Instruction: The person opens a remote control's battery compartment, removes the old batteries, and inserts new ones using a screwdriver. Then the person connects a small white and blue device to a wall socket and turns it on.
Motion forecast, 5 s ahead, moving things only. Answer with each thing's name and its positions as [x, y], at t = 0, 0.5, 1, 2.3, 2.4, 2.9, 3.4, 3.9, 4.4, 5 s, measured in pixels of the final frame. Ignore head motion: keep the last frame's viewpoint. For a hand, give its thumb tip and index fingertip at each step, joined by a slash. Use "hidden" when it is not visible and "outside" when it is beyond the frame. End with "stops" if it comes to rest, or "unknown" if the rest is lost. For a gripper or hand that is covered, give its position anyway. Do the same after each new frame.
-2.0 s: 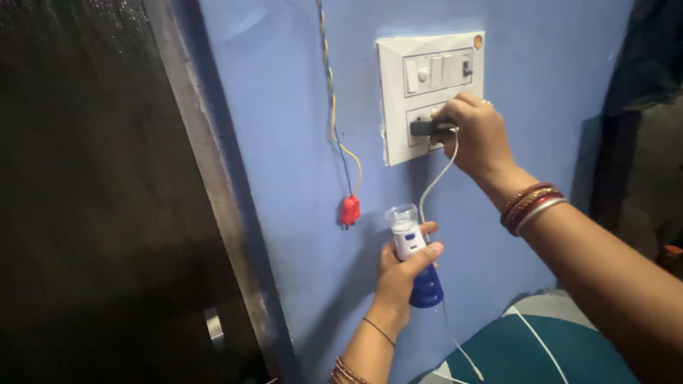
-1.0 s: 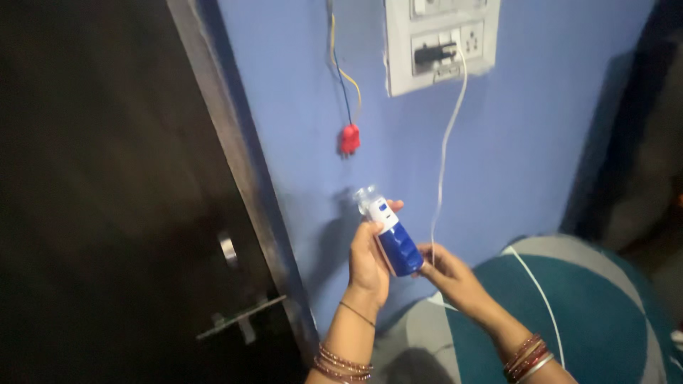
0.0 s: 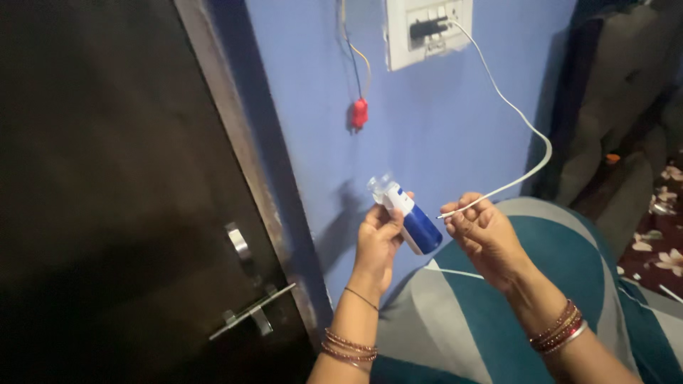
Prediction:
white and blue handheld nebulizer: [408, 215] [409, 215] [412, 207] [391, 172] [391, 173] [399, 168] [410, 159] stops
white USB cable: [539, 133] [586, 103] [583, 99] [449, 91] stops
left hand: [398, 208]/[405, 196] [397, 201]/[411, 197] [402, 189]/[425, 184] [397, 178]/[379, 150] [401, 175]/[378, 150] [416, 178]/[386, 156] [409, 168]/[404, 140] [409, 166]/[401, 141] [412, 165]/[404, 143] [409, 162]/[401, 148]
right hand: [457, 216]/[461, 208] [432, 201]/[439, 193] [439, 196]/[450, 190] [431, 97]/[423, 50] [429, 107]/[422, 57] [432, 204]/[417, 192] [426, 188]/[414, 172] [424, 187]/[411, 173] [418, 189]/[408, 172] [418, 188]/[407, 175]

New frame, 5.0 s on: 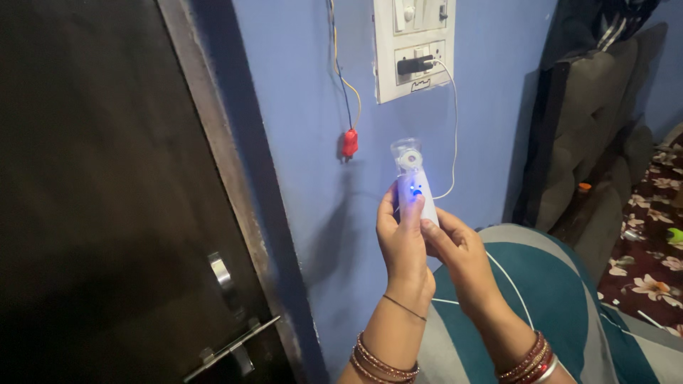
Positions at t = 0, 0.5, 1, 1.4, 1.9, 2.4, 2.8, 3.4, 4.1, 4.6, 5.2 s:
white and blue handheld nebulizer: [414, 190] [420, 192] [422, 193] [421, 194] [421, 194] [435, 193] [437, 195] [433, 194] [444, 195] [453, 201] [455, 206]
left hand: [417, 197]/[406, 182] [422, 202]/[406, 180] [421, 205]/[407, 180] [421, 208]/[407, 181] [421, 210]/[407, 182] [441, 218]/[418, 187] [442, 222]/[421, 190] [440, 218]/[414, 187] [453, 214]/[429, 183] [454, 219]/[438, 187] [447, 223]/[447, 189]
right hand: [427, 223]/[413, 209] [429, 226]/[417, 205] [429, 229]/[419, 207] [431, 229]/[420, 205] [430, 231]/[419, 207] [446, 228]/[421, 215] [444, 228]/[421, 213] [450, 221]/[438, 201] [459, 191]/[467, 183] [465, 194]/[473, 186] [481, 185]/[480, 181]

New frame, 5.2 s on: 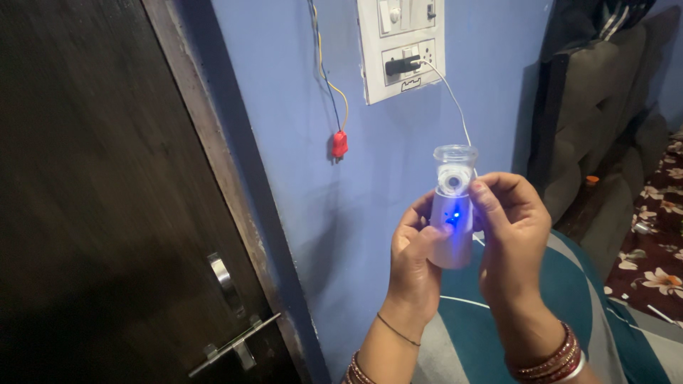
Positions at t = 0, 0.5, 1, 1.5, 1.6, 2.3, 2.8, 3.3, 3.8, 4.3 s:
white and blue handheld nebulizer: [452, 209] [453, 210] [448, 212] [449, 212] [449, 212] [449, 212] [446, 212] [443, 212] [438, 204] [447, 202]
left hand: [444, 226]/[445, 193] [435, 218]/[452, 195] [424, 217]/[453, 199] [424, 218]/[452, 200] [423, 218]/[450, 198] [425, 219]/[446, 198] [436, 221]/[437, 197] [442, 225]/[427, 195] [453, 224]/[423, 196] [465, 231]/[432, 200]
right hand: [478, 188]/[477, 184] [471, 183]/[475, 178] [466, 185]/[473, 179] [469, 189]/[476, 182] [468, 189]/[476, 182] [468, 193]/[475, 187] [464, 200]/[467, 192] [465, 203]/[465, 195] [462, 210]/[455, 202] [487, 210]/[491, 183]

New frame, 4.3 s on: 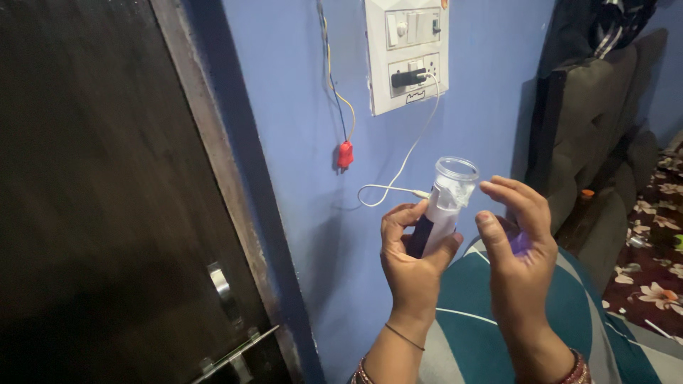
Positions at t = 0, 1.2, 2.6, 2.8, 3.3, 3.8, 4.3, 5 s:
white and blue handheld nebulizer: [442, 209] [438, 207] [422, 203] [427, 201] [429, 203] [435, 202] [436, 203] [441, 203]
left hand: [459, 237]/[427, 207] [456, 231]/[424, 204] [396, 218]/[415, 202] [401, 216]/[420, 204] [429, 223]/[422, 200] [422, 219]/[418, 204] [434, 220]/[421, 207] [433, 219]/[423, 206]
right hand: [482, 217]/[486, 190] [468, 229]/[469, 204] [416, 244]/[438, 210] [419, 240]/[441, 208] [424, 240]/[446, 209] [454, 228]/[439, 213] [467, 224]/[435, 221] [465, 228]/[435, 217]

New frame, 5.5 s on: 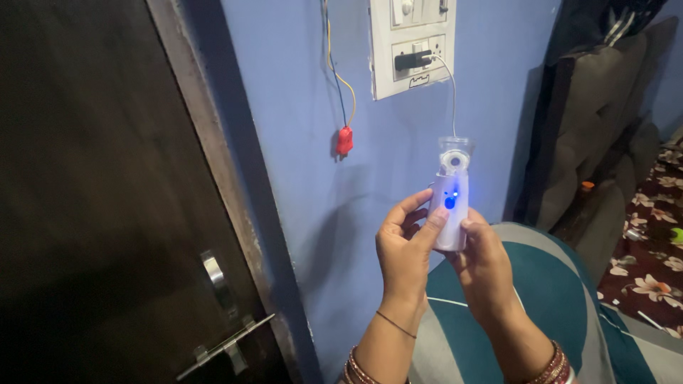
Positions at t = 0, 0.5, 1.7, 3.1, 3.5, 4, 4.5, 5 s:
white and blue handheld nebulizer: [451, 194] [450, 199] [429, 291] [431, 286] [432, 283] [447, 264] [459, 252] [471, 230]
left hand: [443, 210]/[432, 193] [440, 213]/[433, 199] [437, 358]/[409, 307] [433, 360]/[417, 303] [438, 364]/[418, 310] [435, 357]/[413, 290] [443, 357]/[419, 288] [443, 356]/[420, 289]
right hand: [471, 222]/[442, 206] [455, 227]/[441, 211] [431, 312]/[439, 286] [442, 301]/[428, 298] [446, 294]/[439, 287] [460, 270]/[446, 266] [468, 259]/[454, 252] [479, 239]/[465, 229]

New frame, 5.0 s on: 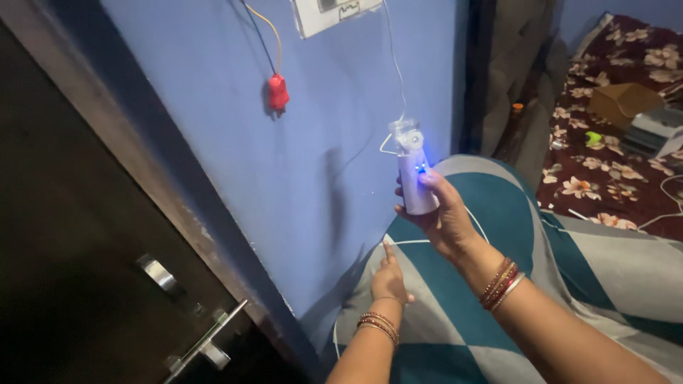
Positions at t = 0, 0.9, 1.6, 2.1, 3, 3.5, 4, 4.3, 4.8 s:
white and blue handheld nebulizer: [413, 167] [414, 160] [399, 161] [396, 160] [405, 156] stops
left hand: [416, 298]/[380, 242] [391, 276]/[393, 265] [396, 176]/[390, 160] [395, 177]/[390, 151] [402, 168]/[393, 150] [405, 171]/[390, 152] [403, 169]/[386, 149] stops
right hand: [423, 175]/[408, 169] [424, 168]/[410, 165] [414, 171]/[396, 170] [409, 172]/[395, 153] [424, 166]/[400, 157] [432, 162]/[405, 171] [428, 164]/[405, 161] [424, 167]/[400, 160] [427, 163]/[400, 168]

